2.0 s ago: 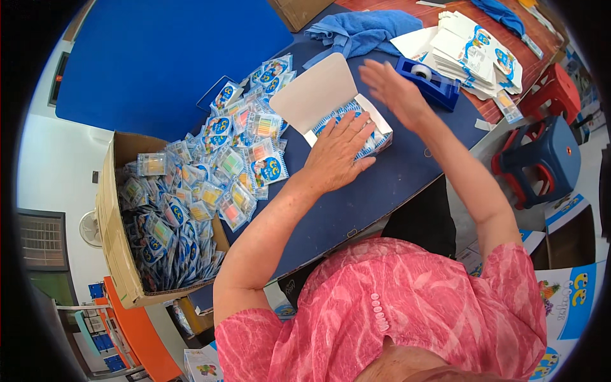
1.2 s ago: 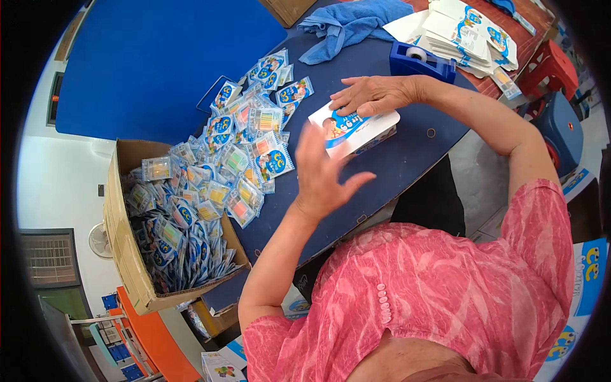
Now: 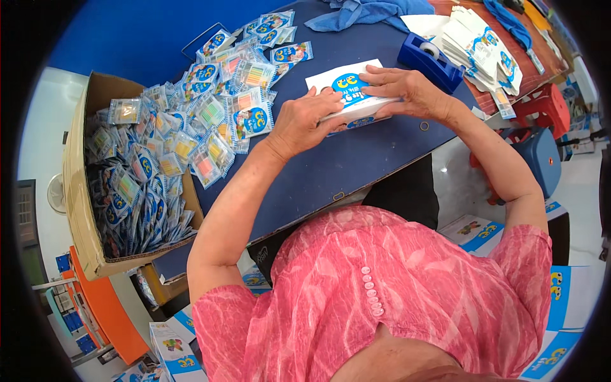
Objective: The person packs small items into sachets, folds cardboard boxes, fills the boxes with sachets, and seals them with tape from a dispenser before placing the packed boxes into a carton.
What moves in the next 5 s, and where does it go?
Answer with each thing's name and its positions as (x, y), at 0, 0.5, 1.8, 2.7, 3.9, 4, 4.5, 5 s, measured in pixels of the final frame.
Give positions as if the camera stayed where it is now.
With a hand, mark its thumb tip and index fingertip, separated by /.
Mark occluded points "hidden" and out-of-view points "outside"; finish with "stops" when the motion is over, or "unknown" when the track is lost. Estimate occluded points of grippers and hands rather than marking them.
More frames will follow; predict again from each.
white and blue printed box: (353, 95) (354, 95) (354, 76) (381, 58) (382, 60) (383, 59) (385, 56) (233, 258)
blue tape dispenser: (432, 63) (432, 63) (422, 57) (418, 51) stops
left hand: (341, 123)/(340, 103) (344, 130)/(344, 112) (359, 110)/(356, 95) (392, 87)/(387, 75) (391, 89)/(383, 75) (392, 90)/(385, 76) (392, 78)/(376, 49) (248, 280)/(210, 237)
right hand: (385, 115)/(363, 90) (391, 113)/(374, 90) (433, 79)/(439, 59) (451, 60)/(446, 60) (399, 89)/(412, 99) (404, 84)/(420, 90) (394, 47)/(404, 36) (314, 110)/(307, 101)

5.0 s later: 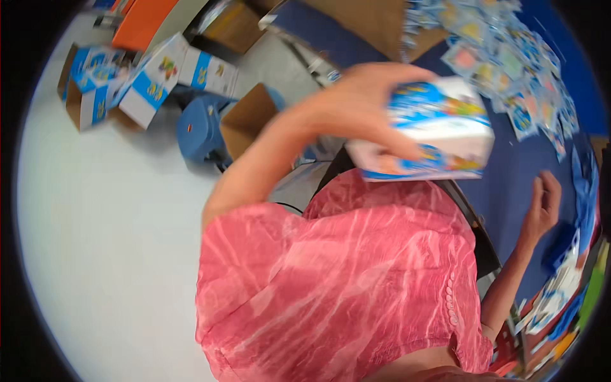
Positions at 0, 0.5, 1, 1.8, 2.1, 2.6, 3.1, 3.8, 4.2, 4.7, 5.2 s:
white and blue printed box: (425, 129) (279, 151) (318, 157) hidden hidden hidden hidden hidden hidden hidden hidden
white and blue printed box: (564, 291) (564, 291) (564, 291) (564, 291) (564, 291) (564, 291) (564, 294) (592, 252) (568, 250) (588, 173) (556, 227)
left hand: (414, 161)/(425, 85) (288, 148)/(274, 146) (328, 155)/(302, 145) (281, 104)/(274, 101) (425, 104)/(427, 94) (493, 190)/(500, 185) (487, 186)/(495, 182) (574, 215)/(577, 190) (548, 203)/(565, 187) (588, 116)/(590, 101) (525, 215)/(522, 209)
right hand: (540, 181)/(546, 173) (390, 130)/(382, 121) (409, 141)/(396, 135) (402, 131)/(395, 120) (533, 149)/(538, 146) (560, 291)/(560, 301) (561, 293)/(565, 309) (561, 271)/(567, 266) (553, 276)/(590, 181) unknown

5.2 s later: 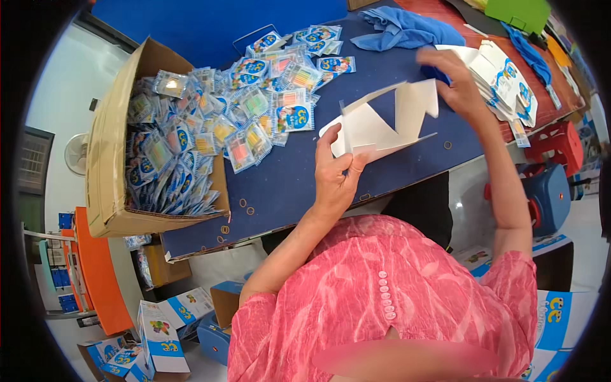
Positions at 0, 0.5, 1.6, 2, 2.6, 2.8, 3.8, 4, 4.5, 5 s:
white and blue printed box: (382, 122) (349, 105) (368, 132) (361, 136) (371, 148) (373, 162) (346, 149) (335, 140) (398, 71) (398, 71)
blue tape dispenser: (437, 74) (446, 83) stops
left hand: (366, 159)/(364, 157) (354, 143)/(337, 130) (371, 185)/(364, 149) (362, 175)/(368, 149) (348, 149)/(345, 123) (354, 157)/(348, 129) (364, 197)/(322, 161) (358, 195)/(313, 136) (269, 138)/(244, 131) (291, 181)/(288, 164)
right hand: (428, 89)/(421, 81) (380, 137)/(372, 123) (381, 151)/(375, 144) (398, 132)/(390, 115) (373, 136)/(363, 113) (370, 151)/(369, 130) (395, 171)/(374, 151) (384, 172)/(360, 160) (359, 128)/(352, 113) (352, 123)/(348, 111)

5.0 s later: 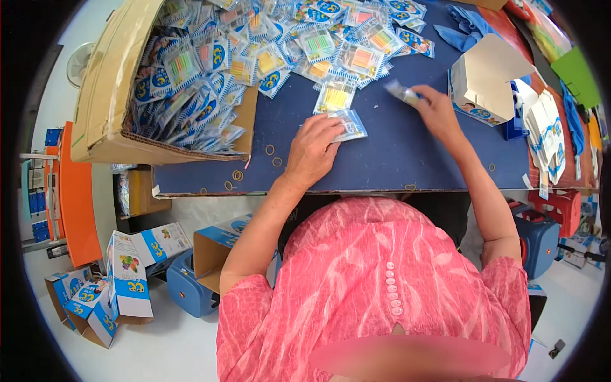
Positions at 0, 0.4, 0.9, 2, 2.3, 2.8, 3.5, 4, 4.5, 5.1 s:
stack of candy sachets: (346, 126) (354, 147) (350, 140) (370, 141) (371, 143) (373, 146) (367, 149) (371, 149) stops
left hand: (334, 141)/(340, 122) (342, 149)/(352, 134) (338, 144)/(341, 133) (348, 157)/(355, 142) (354, 157)/(363, 135) (356, 159)/(365, 140) (352, 152)/(360, 135) (357, 157)/(361, 134) (355, 154)/(363, 133) (360, 162)/(368, 143)
right hand: (415, 106)/(413, 91) (377, 91)/(372, 76) (357, 114)/(346, 108) (360, 116)/(360, 106) (374, 73)/(387, 67) (393, 37)/(396, 31) (379, 106)/(375, 94) (397, 39)/(401, 27) (372, 100)/(378, 88) (371, 34)/(380, 28)

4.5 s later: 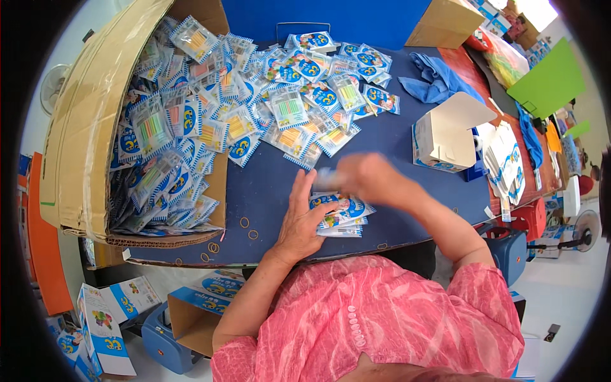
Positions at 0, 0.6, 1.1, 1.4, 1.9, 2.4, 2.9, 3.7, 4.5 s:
stack of candy sachets: (342, 215) (344, 211) (346, 210) (346, 211) (350, 210) (349, 211) (348, 211) (328, 203) (400, 187)
left hand: (329, 219)/(337, 201) (333, 226)/(341, 209) (332, 224)/(341, 206) (330, 224)/(344, 207) (336, 222)/(342, 206) (335, 223)/(342, 207) (335, 223)/(340, 207) (335, 216)/(313, 181) (405, 225)/(383, 154)
right hand: (344, 165)/(348, 152) (340, 91)/(349, 83) (347, 91)/(349, 90) (332, 155)/(332, 151) (316, 94)/(318, 83) (340, 138)/(327, 116) (354, 124)/(345, 102) (343, 223)/(337, 194) (392, 215)/(401, 169)

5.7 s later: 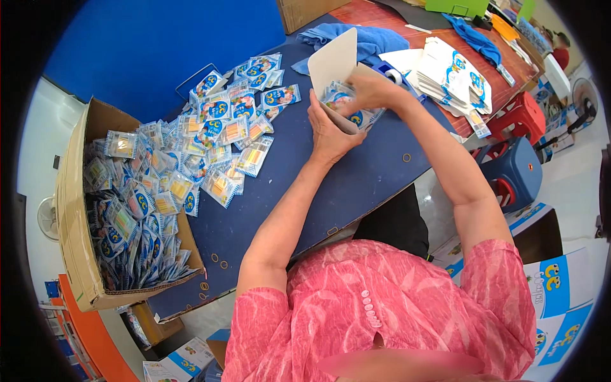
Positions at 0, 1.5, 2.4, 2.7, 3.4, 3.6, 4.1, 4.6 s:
white and blue printed box: (347, 95) (339, 141) stops
stack of candy sachets: (346, 105) (355, 140) stops
stack of candy sachets: hidden (280, 174) (273, 201) (273, 212) (269, 219) (271, 218) (271, 222) (271, 225)
clear and blue candy sachet: (221, 187) (221, 187) (221, 187) (223, 185) (240, 180) (237, 182) (258, 193) (253, 204)
left hand: (363, 129)/(311, 89) (294, 209)/(282, 193) (273, 208)/(266, 195) (265, 227)/(262, 216) (267, 225)/(259, 219) (269, 226)/(260, 220) (273, 228)/(264, 223) (267, 220)/(258, 218)
right hand: (339, 111)/(344, 93) (285, 151)/(273, 146) (275, 196)/(276, 189) (231, 172)/(240, 162) (254, 173)/(252, 164) (257, 178)/(243, 172) (263, 190)/(260, 178) (274, 210)/(268, 189)

